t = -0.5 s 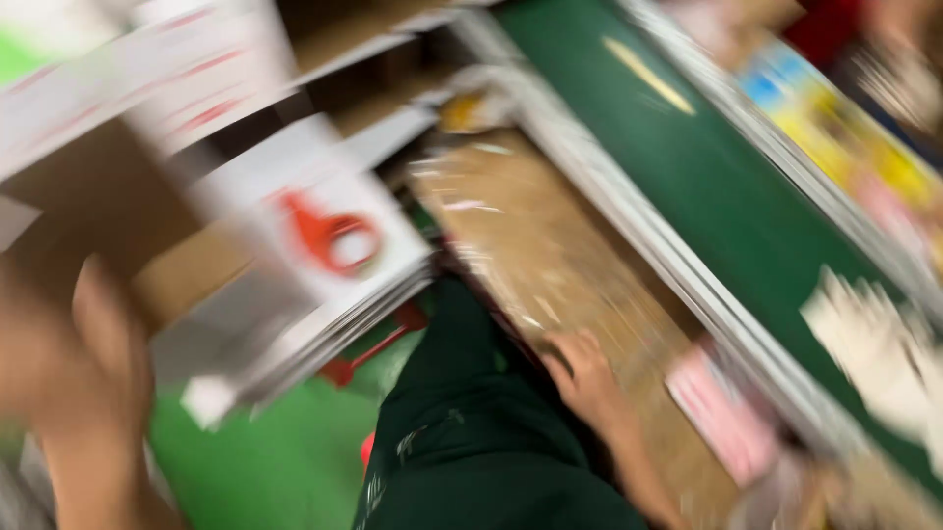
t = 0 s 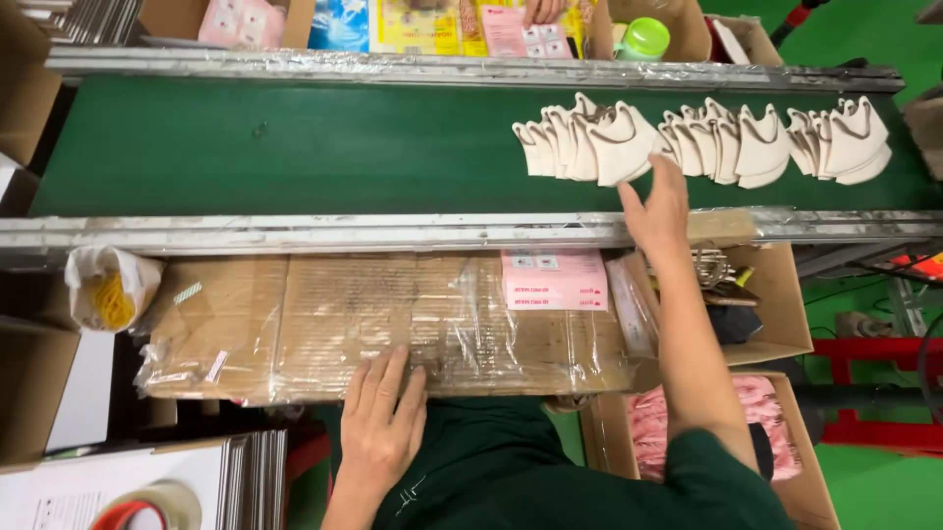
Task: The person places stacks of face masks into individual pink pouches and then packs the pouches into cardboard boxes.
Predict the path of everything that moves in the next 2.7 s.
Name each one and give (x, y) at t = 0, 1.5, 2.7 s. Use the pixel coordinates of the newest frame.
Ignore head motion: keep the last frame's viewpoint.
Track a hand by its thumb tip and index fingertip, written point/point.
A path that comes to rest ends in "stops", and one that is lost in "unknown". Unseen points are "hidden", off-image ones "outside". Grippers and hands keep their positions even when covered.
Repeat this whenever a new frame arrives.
stack of white face masks: (592, 144) (444, 331) (605, 385)
left hand: (416, 391)/(414, 367) (431, 343)/(404, 312) (546, 314)/(536, 296)
right hand: (618, 185)/(645, 157) (455, 342)/(453, 307) (620, 371)/(615, 359)

